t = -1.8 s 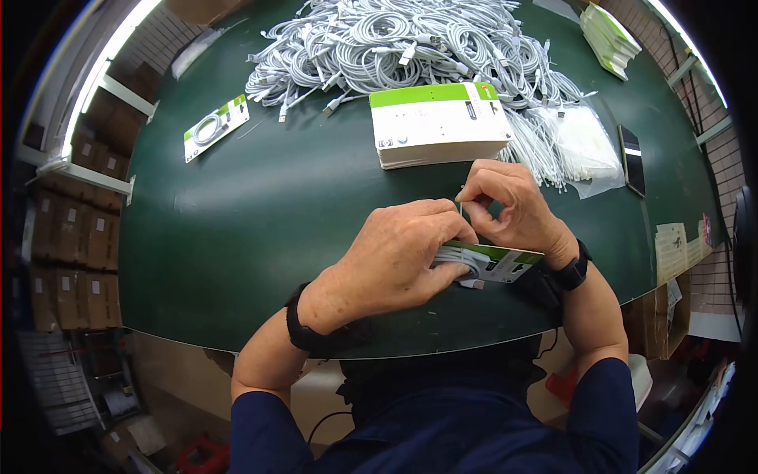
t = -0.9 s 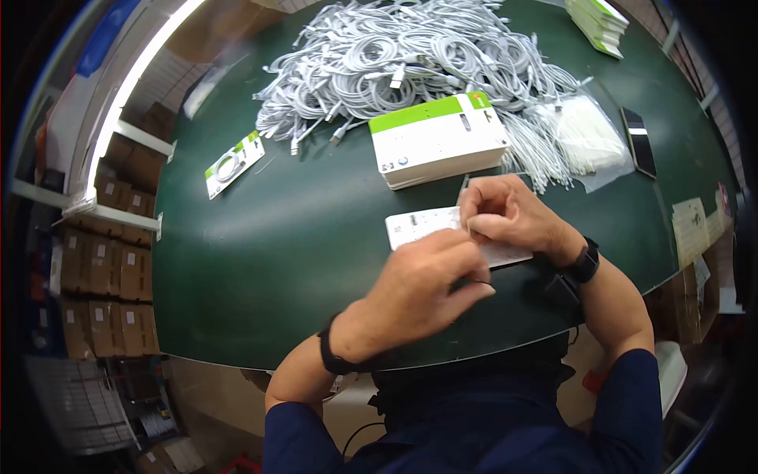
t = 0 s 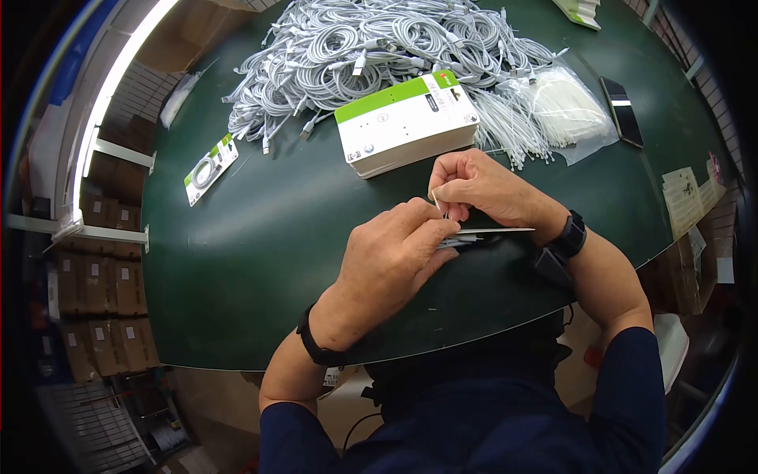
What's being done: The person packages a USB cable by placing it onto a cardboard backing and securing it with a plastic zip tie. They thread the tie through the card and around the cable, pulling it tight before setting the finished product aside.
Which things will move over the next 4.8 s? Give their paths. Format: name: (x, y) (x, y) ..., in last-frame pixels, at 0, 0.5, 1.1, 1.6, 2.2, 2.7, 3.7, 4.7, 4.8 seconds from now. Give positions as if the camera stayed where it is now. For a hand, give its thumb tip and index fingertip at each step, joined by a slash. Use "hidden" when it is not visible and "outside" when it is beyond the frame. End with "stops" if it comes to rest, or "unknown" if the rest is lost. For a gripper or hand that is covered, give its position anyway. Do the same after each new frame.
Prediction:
green and white cardboard backing card: (476, 231) (471, 226) (393, 148) (407, 161) (408, 172) (422, 133) (403, 200) (410, 196) (410, 195)
coiled white USB cable: (456, 242) (455, 236) (394, 175) (402, 188) (403, 198) (410, 159) (408, 206) (417, 197) (417, 195)
white plastic zip tie: (437, 204) (454, 215) hidden hidden hidden hidden hidden hidden hidden
left hand: (449, 253)/(454, 229) (442, 242)/(443, 226) (370, 170)/(344, 134) (381, 180)/(358, 132) (391, 181)/(397, 156) (403, 186)/(376, 157) (392, 196)/(357, 153) (405, 197)/(365, 183) (403, 192)/(366, 170)
right hand: (438, 197)/(437, 199) (457, 209)/(459, 211) (449, 149)/(425, 134) (420, 193)/(410, 178) (419, 190)/(414, 193) (434, 163)/(425, 166) (421, 189)/(413, 134) (430, 178)/(423, 157) (431, 176)/(423, 155)

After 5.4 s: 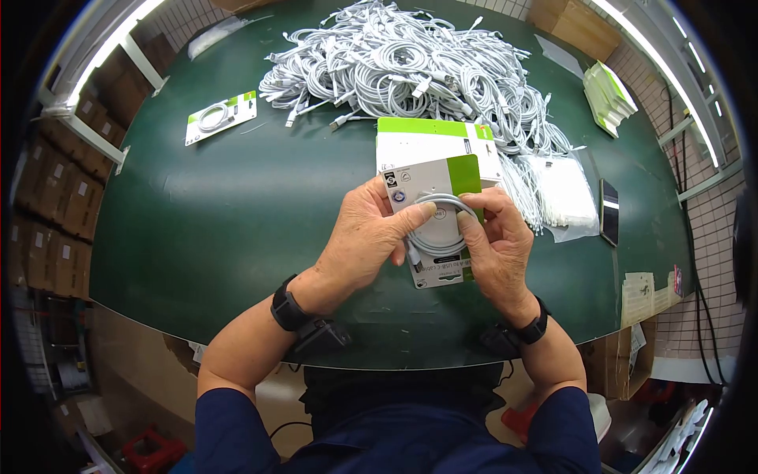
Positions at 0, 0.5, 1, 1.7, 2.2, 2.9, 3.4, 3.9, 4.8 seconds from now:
green and white cardboard backing card: (436, 220) (435, 213) (429, 212) (450, 215) (472, 250) (432, 184) (425, 181) stops
coiled white USB cable: (439, 225) (442, 219) (433, 214) (452, 228) (474, 265) hidden hidden hidden hidden
white plastic zip tie: hidden hidden hidden hidden (483, 219) hidden hidden (446, 150) (445, 148)
white plastic zip tie: hidden hidden hidden (510, 199) (531, 183) (512, 185) (509, 210) (514, 207) (501, 183)
left hand: (427, 208)/(428, 193) (429, 200)/(425, 179) (423, 194)/(418, 178) (437, 229)/(435, 197) (452, 266)/(470, 243) (433, 230)/(444, 201) (429, 222)/(439, 196) (430, 225)/(441, 200) (428, 226)/(438, 203)
right hand: (458, 218)/(463, 200) (501, 188)/(499, 178) (493, 204)/(494, 198) (513, 192)/(514, 193) (528, 184)/(531, 187) (502, 189)/(502, 185) (500, 198)/(502, 195) (517, 181)/(515, 181) (504, 183)/(506, 182)

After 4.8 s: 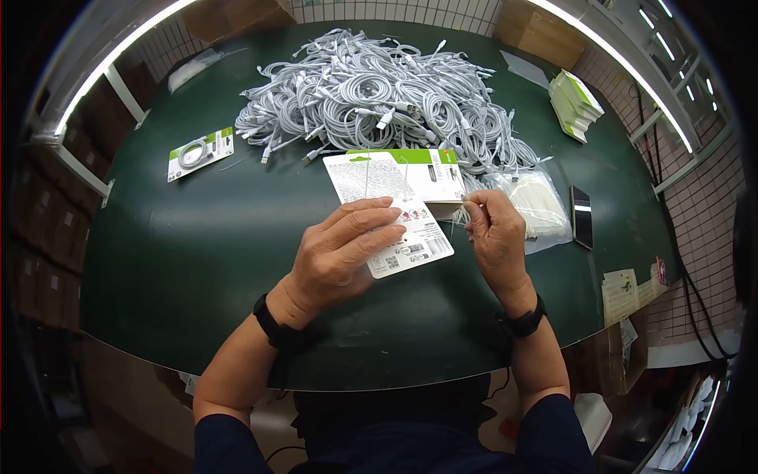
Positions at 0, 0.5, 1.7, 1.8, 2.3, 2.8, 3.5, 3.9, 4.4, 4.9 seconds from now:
green and white cardboard backing card: (388, 213) (389, 216) (382, 217) (387, 220) (406, 288) (400, 256) (402, 267) (398, 269) (401, 260) (393, 238)
coiled white USB cable: hidden hidden hidden hidden hidden (403, 260) (400, 270) (400, 272) (402, 263) (400, 240)
white plastic zip tie: (405, 178) (411, 188) (414, 186) (419, 192) (420, 244) hidden hidden hidden hidden hidden
white plastic zip tie: (464, 204) (499, 267) (447, 274) (449, 268) (467, 279) (399, 249) (397, 257) (394, 262) (416, 247) (402, 257)
left hand: (395, 252)/(401, 230) (400, 257)/(393, 235) (402, 262)/(388, 247) (404, 264)/(392, 251) (422, 309)/(425, 307) (381, 226)/(392, 213) (384, 229)/(399, 215) (384, 230)/(396, 226) (404, 243)/(409, 217) (386, 225)/(391, 201)
right hand: (468, 204)/(469, 203) (451, 251)/(468, 245) (418, 264)/(423, 257) (418, 264)/(422, 255) (437, 305)/(438, 294) (465, 224)/(471, 209) (411, 264)/(404, 257) (408, 266)/(399, 259) (415, 246)/(423, 243) (405, 283)/(416, 281)

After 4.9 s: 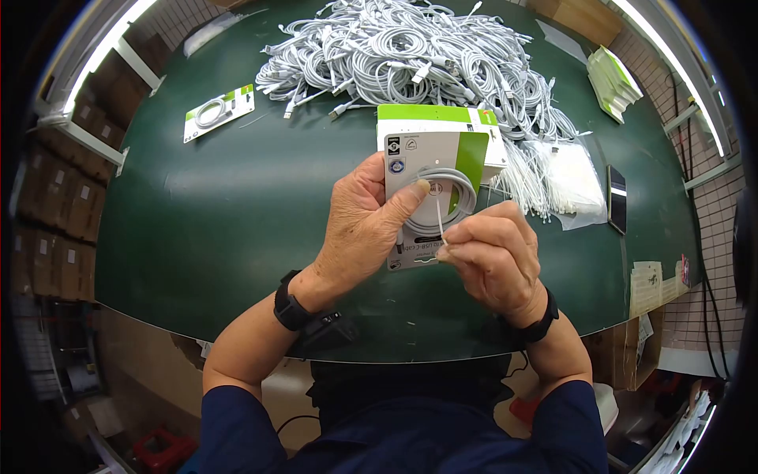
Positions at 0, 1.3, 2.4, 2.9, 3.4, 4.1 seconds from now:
green and white cardboard backing card: (431, 199) (445, 231) stops
coiled white USB cable: (439, 201) (449, 233) (447, 228) (446, 230) (448, 231) (451, 237)
white plastic zip tie: (441, 220) (462, 205) (459, 215) (459, 217) (461, 220) (472, 214)
left hand: (424, 184)/(430, 158) (445, 213)/(443, 179) (444, 211)/(442, 172) (444, 212)/(445, 179) (445, 218)/(448, 183) (448, 222)/(450, 185)
right hand: (442, 250)/(456, 249) (463, 202)/(475, 190) (463, 224)/(466, 217) (466, 213)/(467, 209) (468, 217)/(465, 207) (474, 205)/(477, 203)

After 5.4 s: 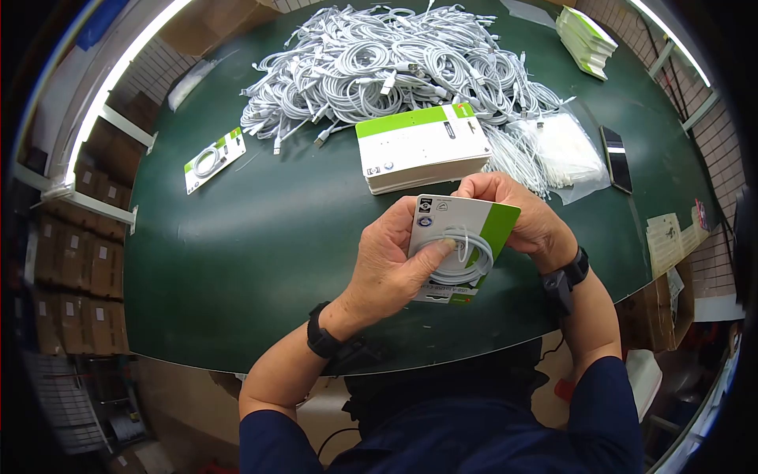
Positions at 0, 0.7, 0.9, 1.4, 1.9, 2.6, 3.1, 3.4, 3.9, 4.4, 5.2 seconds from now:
green and white cardboard backing card: (459, 246) (459, 250) (456, 249) (459, 252) (431, 248) (434, 196) (429, 201) (441, 193) (428, 203) (425, 205) (284, 182)
coiled white USB cable: (457, 257) (458, 259) (455, 257) (457, 262) (434, 254) (439, 187) (431, 192) (444, 187) (427, 200) (425, 202) (274, 180)
white plastic zip tie: (463, 246) (462, 250) (461, 247) (461, 238) (454, 186) (432, 154) (424, 167) (436, 154) (427, 168) (428, 169) hidden
left hand: (450, 245)/(450, 213) (449, 247)/(449, 215) (448, 245)/(446, 214) (452, 251)/(449, 220) (439, 223)/(422, 205) (433, 224)/(420, 174) (447, 234)/(448, 222) (442, 224)/(431, 206) (407, 196)/(406, 184) (407, 199)/(403, 187) (272, 193)/(273, 182)
right hand: (472, 215)/(465, 210) (471, 218)/(459, 212) (470, 214)/(459, 213) (451, 191)/(459, 193) (465, 167)/(467, 170) (460, 172)/(449, 163) (453, 185)/(446, 173) (466, 178)/(458, 162) (457, 187)/(450, 180) (450, 193)/(448, 175) (452, 189)/(440, 168)

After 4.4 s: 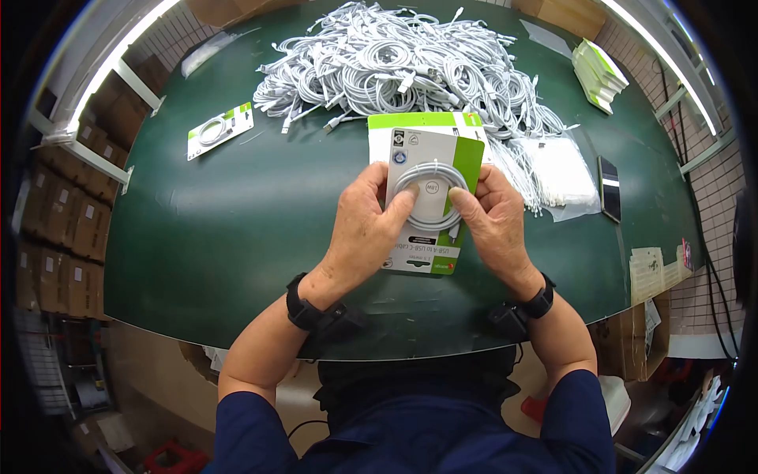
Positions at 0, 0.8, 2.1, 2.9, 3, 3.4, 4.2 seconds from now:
green and white cardboard backing card: (429, 199) (296, 158) (217, 127) stops
coiled white USB cable: (430, 196) (286, 154) (210, 128) stops
coiled white USB cable: hidden hidden (377, 58) (455, 166) (456, 162) (445, 169) (430, 203)
left hand: (411, 192)/(408, 181) (279, 168)/(280, 158) (379, 61)/(378, 50) (454, 208)/(487, 161) (453, 209)/(488, 170) (440, 220)/(460, 208) (390, 167)/(425, 165)
right hand: (453, 192)/(453, 176) (454, 189)/(446, 168) (428, 219)/(426, 213) (484, 190)/(443, 185) (493, 176)/(448, 181) (491, 164)/(454, 164) (469, 183)/(432, 188)

